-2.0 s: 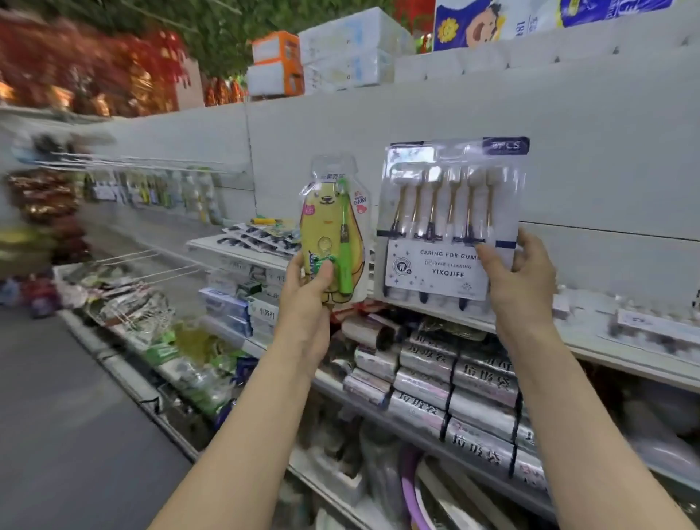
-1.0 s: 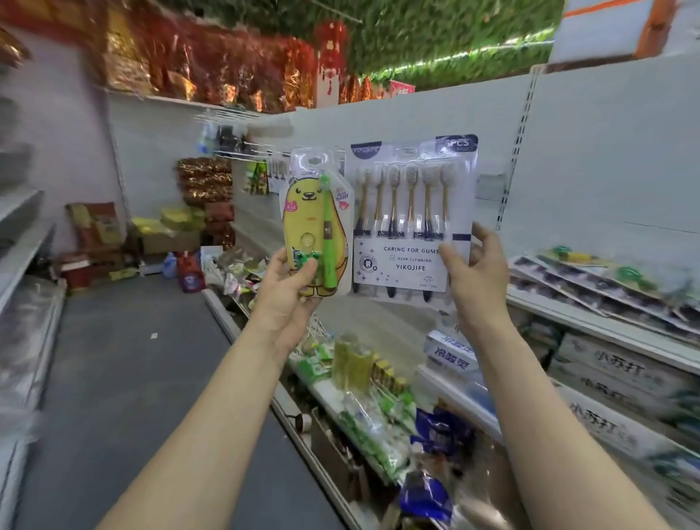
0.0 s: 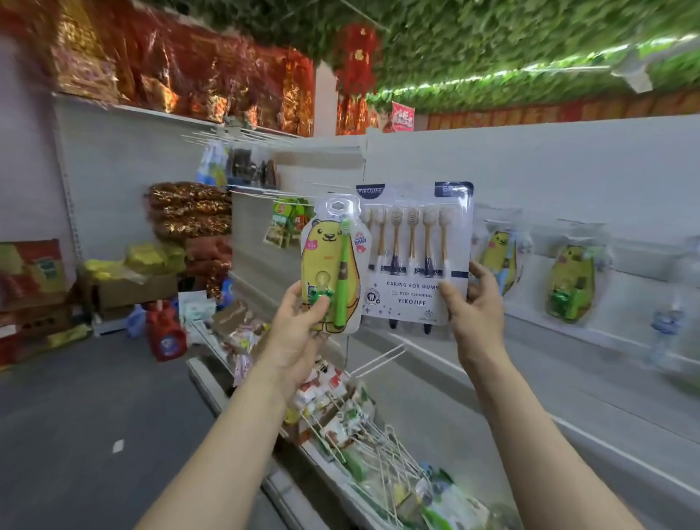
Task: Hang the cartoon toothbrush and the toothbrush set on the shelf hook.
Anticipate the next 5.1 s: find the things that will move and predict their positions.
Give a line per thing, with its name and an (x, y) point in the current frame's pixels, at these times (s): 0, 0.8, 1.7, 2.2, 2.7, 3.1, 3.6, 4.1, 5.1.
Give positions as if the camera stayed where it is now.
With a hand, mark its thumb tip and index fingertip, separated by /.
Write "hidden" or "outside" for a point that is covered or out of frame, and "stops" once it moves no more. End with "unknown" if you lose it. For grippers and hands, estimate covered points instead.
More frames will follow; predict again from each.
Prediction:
yellow bear pack with green toothbrush: (334, 266) (278, 227) (285, 218) (292, 224) (302, 235) (346, 248) (436, 281) (513, 293) (552, 279)
six-piece toothbrush set: (413, 260) (326, 237) (341, 233) (346, 233) (340, 227) (340, 227) (340, 227) (340, 227) hidden
left hand: (329, 300)/(319, 280) (276, 245)/(274, 235) (283, 234)/(285, 226) (288, 242)/(291, 234) (299, 254)/(307, 246) (344, 269)/(351, 261) (430, 308)/(434, 300) (504, 324)/(502, 318) (544, 307)/(538, 299)
right hand: (443, 282)/(461, 262) (327, 243)/(339, 231) (336, 242)/(347, 235) (340, 241)/(357, 236) (320, 222)/(324, 222) (367, 234)/(372, 233) (464, 260)/(471, 259) (551, 271)/(558, 272) (587, 262)/(593, 262)

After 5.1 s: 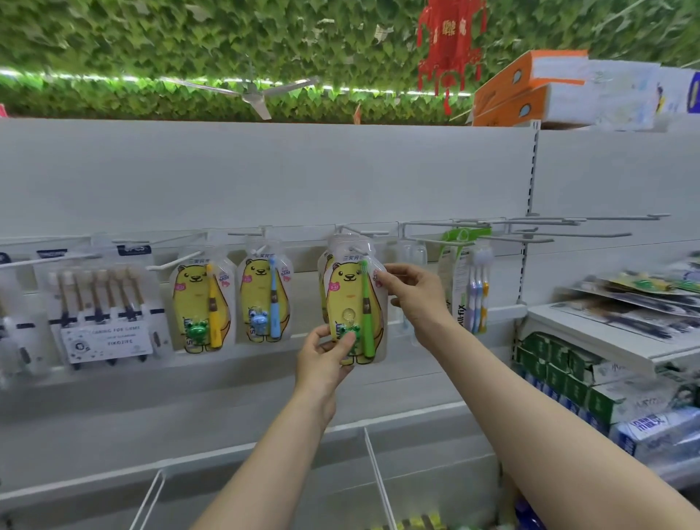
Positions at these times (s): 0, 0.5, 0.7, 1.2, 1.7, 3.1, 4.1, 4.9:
left hand: (355, 335)/(343, 328) (348, 325)/(338, 318) (348, 323)/(337, 318) (449, 323)/(393, 304) outside outside outside outside
right hand: (376, 271)/(379, 269) (371, 270)/(374, 269) (371, 269)/(373, 270) (520, 291)/(515, 278) outside outside outside outside

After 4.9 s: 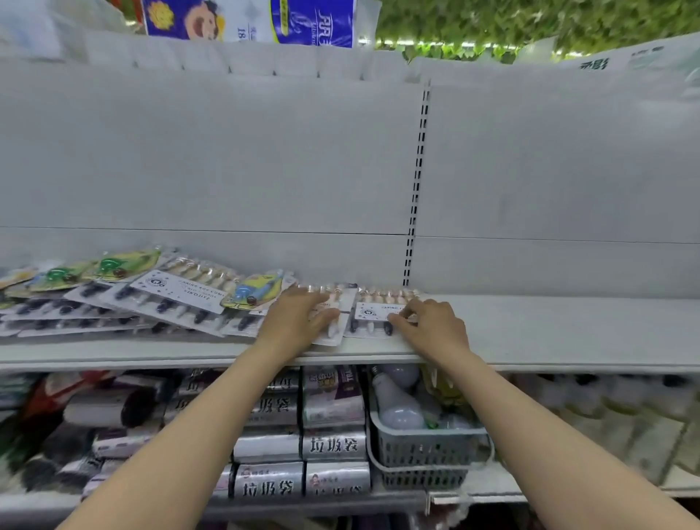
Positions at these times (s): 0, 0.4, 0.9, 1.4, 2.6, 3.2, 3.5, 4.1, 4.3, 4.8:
yellow bear pack with blue toothbrush: (256, 291) (263, 286) (306, 290) (299, 281) (276, 248) (154, 300) (19, 320) outside outside outside
six-piece toothbrush set: (317, 315) (317, 315) (324, 315) (328, 314) (371, 250) (296, 295) (122, 317) outside outside outside
left hand: (336, 310)/(326, 299) (289, 287)/(253, 289) (309, 294)/(286, 293) (291, 285)/(255, 273) (272, 293)/(260, 280) (84, 386)/(100, 370) outside unknown
right hand: (391, 313)/(403, 318) (384, 308)/(399, 307) (343, 295)/(364, 299) (331, 293)/(362, 295) (384, 285)/(395, 275) (313, 345)/(349, 312) (107, 383)/(133, 339) outside outside outside

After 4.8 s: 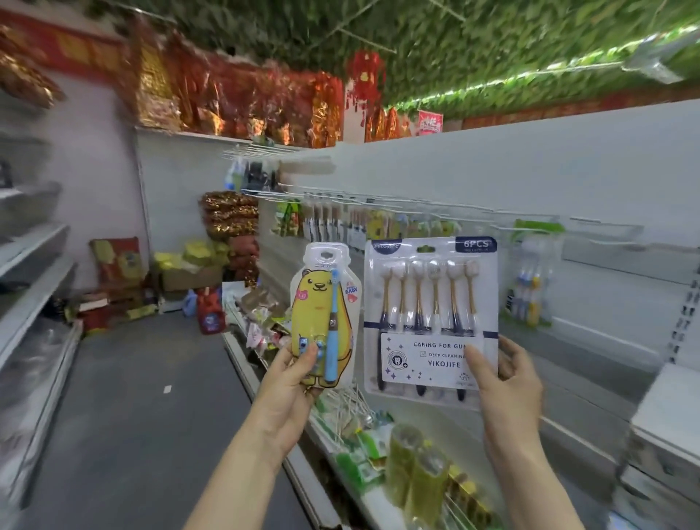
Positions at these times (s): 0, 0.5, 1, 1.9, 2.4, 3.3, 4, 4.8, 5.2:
yellow bear pack with blue toothbrush: (325, 317) (251, 252) (237, 237) (250, 214) (256, 218) (293, 233) (332, 233) (354, 227) (348, 224)
six-piece toothbrush set: (431, 322) (341, 262) (302, 249) (301, 226) (315, 226) stops
left hand: (320, 348)/(320, 331) (244, 272)/(248, 269) (233, 252)/(235, 250) (244, 225)/(251, 225) (250, 230)/(255, 229) (291, 250)/(297, 247) (328, 248)/(333, 246) (352, 246)/(363, 243) (349, 244)/(354, 239)
right hand: (468, 347)/(490, 333) (329, 272)/(345, 267) (286, 254)/(296, 251) (284, 226)/(291, 225) (296, 228)/(308, 229) (299, 215)/(302, 217) (345, 211)/(349, 212) (357, 210)/(361, 212) (350, 207)/(359, 209)

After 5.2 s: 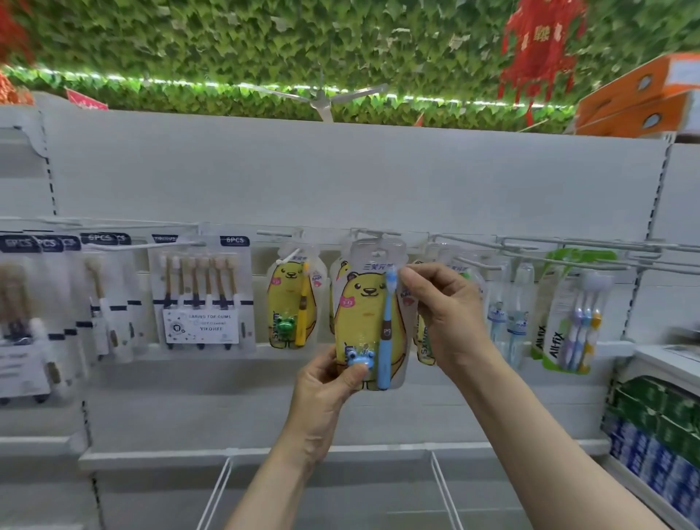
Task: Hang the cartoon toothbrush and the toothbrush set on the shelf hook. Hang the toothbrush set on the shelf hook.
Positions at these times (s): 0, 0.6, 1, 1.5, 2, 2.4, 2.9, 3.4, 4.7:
yellow bear pack with blue toothbrush: (372, 315) (368, 323) (372, 332) (363, 318) (354, 302) (352, 298) (360, 305) (360, 305) hidden
left hand: (372, 364)/(371, 343) (372, 369)/(365, 339) (381, 387)/(372, 350) (363, 356)/(359, 343) (354, 334)/(347, 329) (349, 333)/(343, 327) (380, 361)/(340, 332) outside outside
right hand: (400, 273)/(398, 273) (402, 276)/(396, 279) (405, 278)/(397, 282) (387, 280)/(385, 278) (376, 272)/(382, 270) (374, 271)/(381, 272) (436, 317)/(448, 293) outside outside

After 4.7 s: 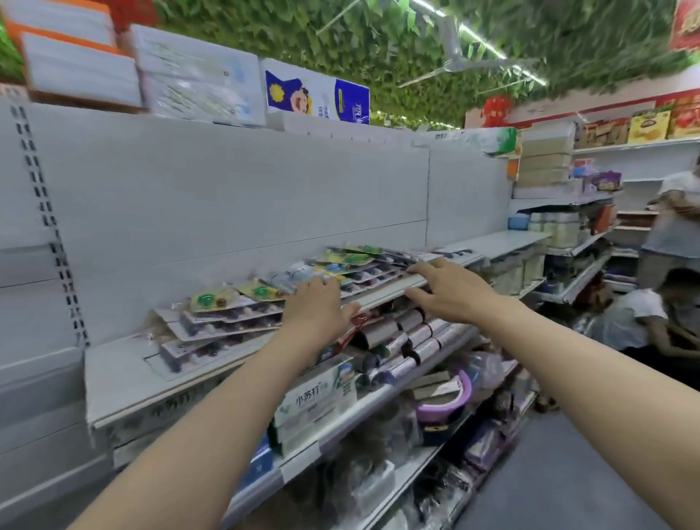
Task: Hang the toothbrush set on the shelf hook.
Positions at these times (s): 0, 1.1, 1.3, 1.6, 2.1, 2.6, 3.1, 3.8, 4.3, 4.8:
six-piece toothbrush set: (459, 257) (459, 257) (459, 257) (459, 257) (459, 257) (465, 250) (461, 252) (478, 211) (483, 209) (502, 192)
six-piece toothbrush set: hidden (425, 257) (425, 257) (425, 257) (425, 257) (440, 258) (438, 260) (455, 259) (451, 253) (449, 248)
left hand: (358, 303)/(333, 292) (441, 244)/(420, 244) (453, 250)/(434, 251) (449, 252)/(430, 255) (460, 250)/(440, 256) (460, 242)/(449, 250) (462, 250)/(441, 255) (468, 248)/(454, 253) (472, 254)/(442, 245) (470, 254)/(456, 254)
right hand: (405, 287)/(408, 266) (474, 238)/(469, 234) (472, 242)/(467, 239) (468, 245)/(459, 243) (460, 246)/(455, 253) (469, 246)/(468, 251) (468, 249)/(468, 248) (488, 219)/(489, 218) (494, 219)/(493, 219) (505, 210)/(505, 210)

